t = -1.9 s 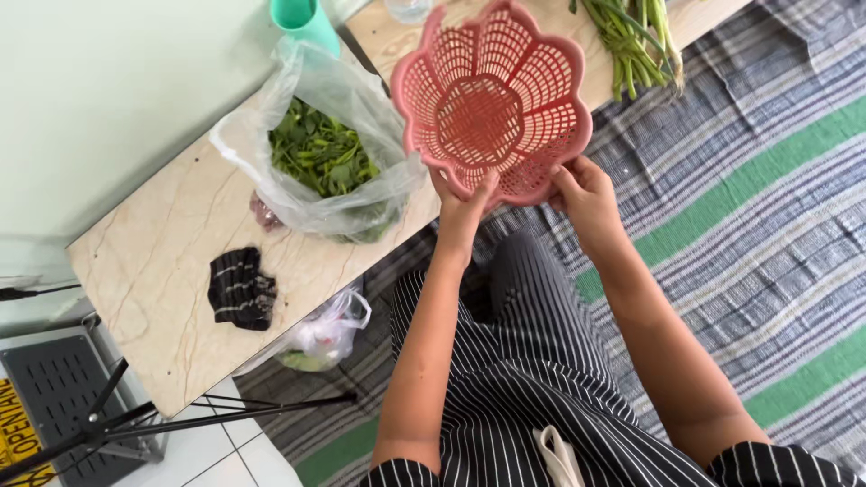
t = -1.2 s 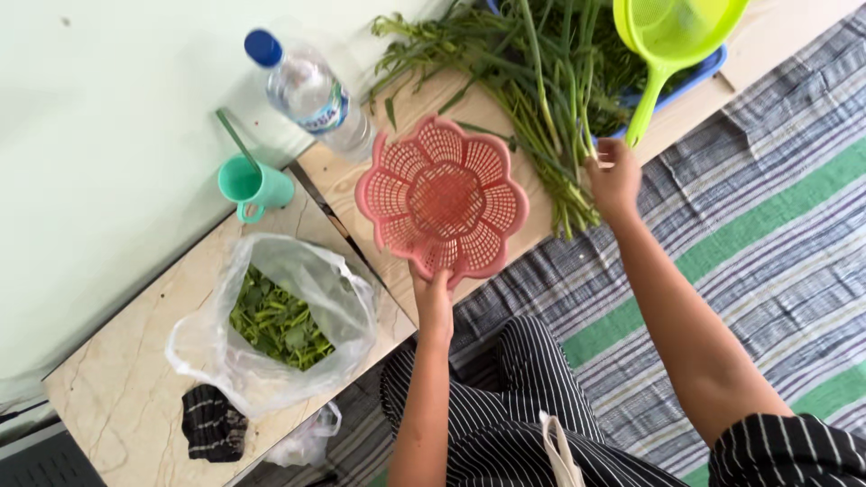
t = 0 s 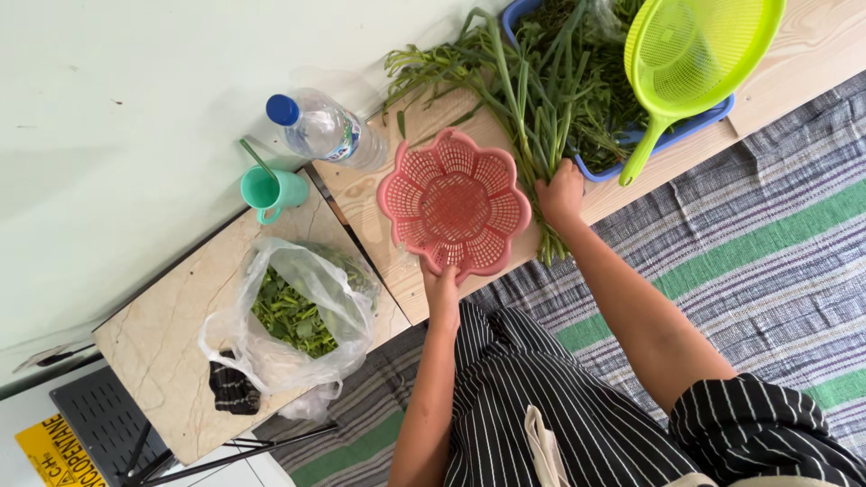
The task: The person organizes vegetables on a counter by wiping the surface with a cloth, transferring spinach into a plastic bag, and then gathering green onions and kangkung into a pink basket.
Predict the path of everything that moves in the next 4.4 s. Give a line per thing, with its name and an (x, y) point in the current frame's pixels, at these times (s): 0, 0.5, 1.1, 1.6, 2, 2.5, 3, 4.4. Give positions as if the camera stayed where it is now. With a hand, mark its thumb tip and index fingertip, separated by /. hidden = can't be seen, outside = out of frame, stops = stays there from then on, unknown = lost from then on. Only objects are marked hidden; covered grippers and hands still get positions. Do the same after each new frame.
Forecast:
pink plastic basket: (453, 206) (461, 200) (454, 196) (451, 205) (446, 202) (458, 192) (477, 181) (471, 185)
bunch of green onions: (541, 108) (580, 111) (585, 132) (550, 136) (537, 120) (506, 104) (473, 148) (343, 214)
left hand: (453, 267)/(424, 239) (459, 259)/(425, 233) (446, 256)/(407, 228) (435, 256)/(402, 228) (432, 253)/(397, 226) (446, 248)/(410, 218) (437, 229)/(424, 208) (405, 241)/(387, 239)
right hand: (543, 181)/(560, 167) (579, 165)/(580, 155) (561, 166)/(561, 159) (530, 190)/(537, 172) (522, 169)/(543, 145) (521, 152)/(532, 136) (461, 195)/(477, 193) (434, 259)/(426, 244)

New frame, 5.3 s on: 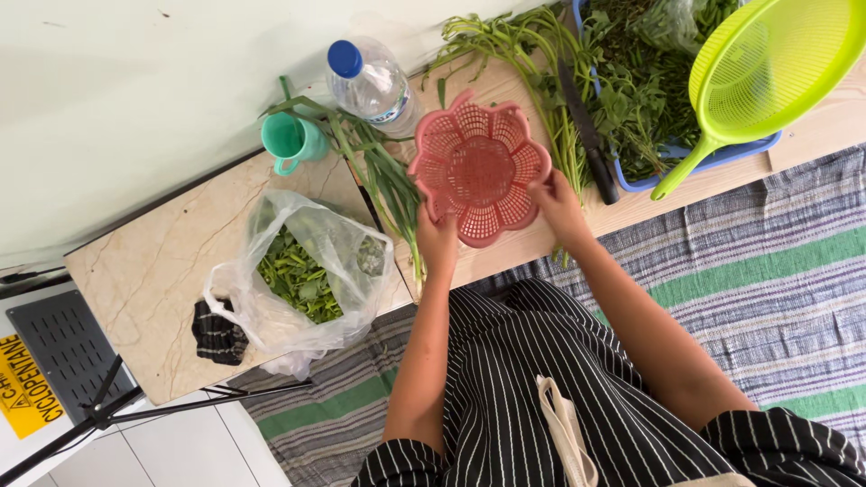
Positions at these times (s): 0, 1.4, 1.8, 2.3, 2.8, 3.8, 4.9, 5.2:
pink plastic basket: (479, 169) (473, 170) (474, 169) (478, 164) (513, 159) (507, 156) (488, 164) (467, 173)
bunch of kangkung stems: (549, 108) (549, 108) (549, 108) (549, 108) (549, 108) (549, 108) (575, 129) (606, 144)
black-handled knife: (586, 133) (558, 140) (541, 156) (576, 138) (500, 146) (604, 166) (601, 149) (652, 137)
left hand: (448, 211)/(434, 194) (431, 215)/(424, 202) (429, 217)/(423, 201) (437, 212)/(430, 197) (466, 203)/(468, 195) (413, 223)/(385, 206) (458, 214)/(451, 199) (432, 227)/(415, 202)
right hand: (532, 186)/(537, 174) (569, 180)/(584, 179) (543, 187)/(556, 180) (566, 176)/(578, 172) (489, 203)/(493, 203) (576, 186)/(592, 189) (566, 211)/(592, 185) (600, 206)/(620, 178)

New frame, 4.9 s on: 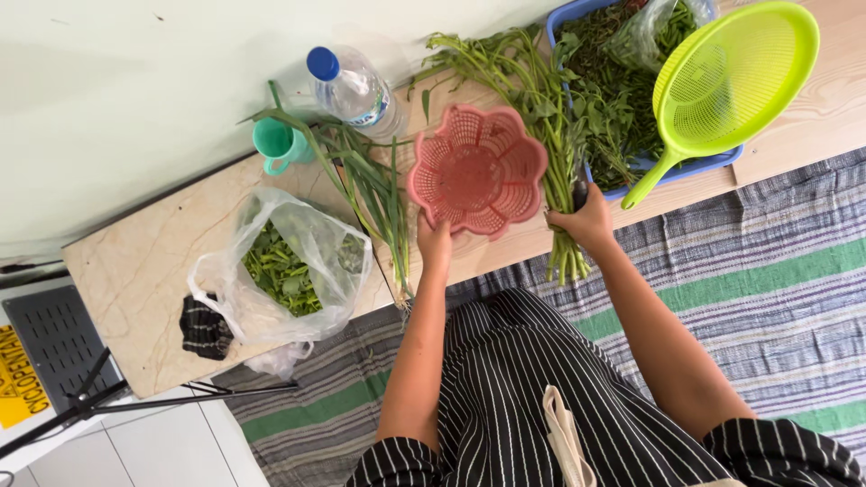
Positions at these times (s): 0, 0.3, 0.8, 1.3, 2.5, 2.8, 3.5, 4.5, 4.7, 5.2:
pink plastic basket: (475, 172) (454, 180) (511, 206) (574, 233) outside outside outside outside outside outside
bunch of kangkung stems: (548, 135) (571, 146) (611, 193) (663, 305) hidden hidden hidden hidden hidden hidden
black-handled knife: (578, 156) (620, 141) (694, 160) (681, 247) outside outside hidden outside outside outside
left hand: (446, 219)/(439, 205) (419, 231)/(404, 207) (469, 249)/(453, 220) (544, 299)/(522, 265) outside outside outside outside outside outside
right hand: (550, 216)/(575, 193) (579, 211)/(598, 184) (610, 265)/(626, 227) (639, 362)/(651, 285) outside outside outside outside outside outside

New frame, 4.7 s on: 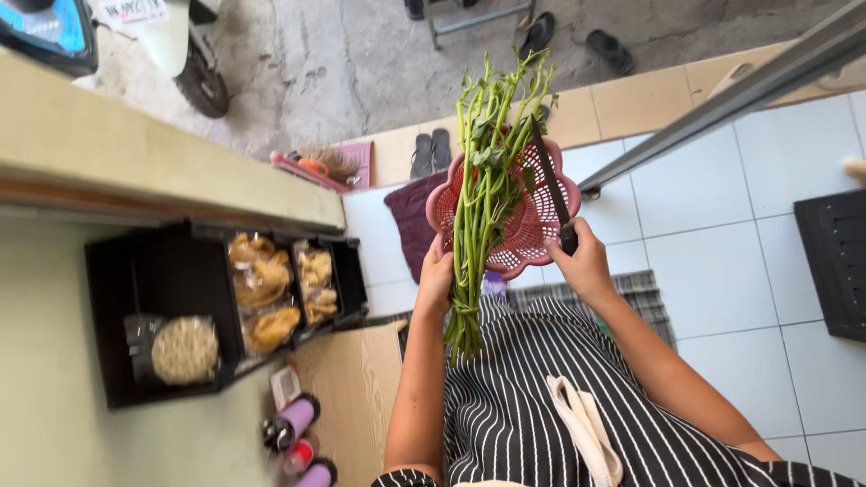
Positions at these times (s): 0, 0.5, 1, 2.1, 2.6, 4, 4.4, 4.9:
pink plastic basket: (502, 203) (518, 55) outside outside outside outside outside outside
bunch of kangkung stems: (483, 200) (498, 53) outside outside outside outside outside outside
black-handled knife: (553, 185) (567, 35) outside outside outside outside outside outside
left hand: (457, 252)/(457, 223) (469, 102)/(471, 83) (471, 40)/(473, 28) outside outside outside outside outside
right hand: (546, 239)/(560, 232) (556, 92)/(570, 93) (552, 13)/(560, 5) outside outside outside outside outside

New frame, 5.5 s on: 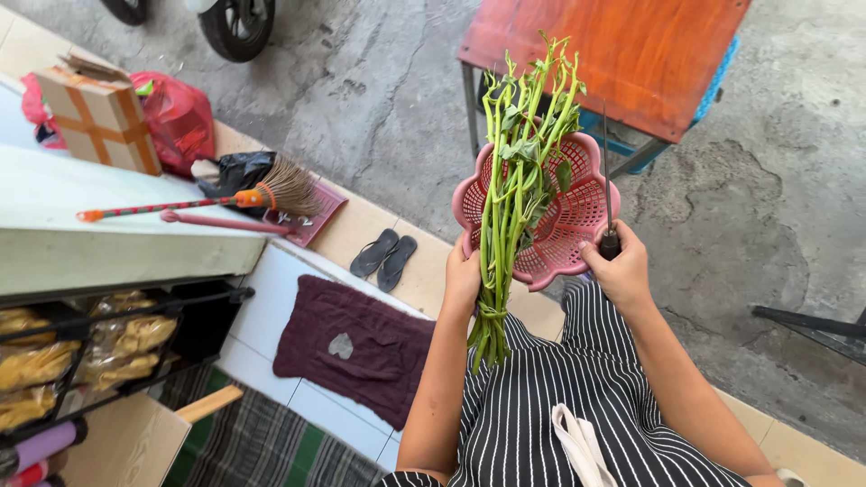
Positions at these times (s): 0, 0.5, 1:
pink plastic basket: (536, 207) (549, 192) (547, 174)
bunch of kangkung stems: (511, 200) (528, 180) (524, 169)
black-handled knife: (608, 189) (612, 181) (601, 156)
left hand: (484, 246)/(487, 228) (496, 230)/(498, 204) (498, 215)/(501, 196)
right hand: (582, 246)/(599, 247) (592, 232)/(606, 230) (588, 212)/(602, 214)

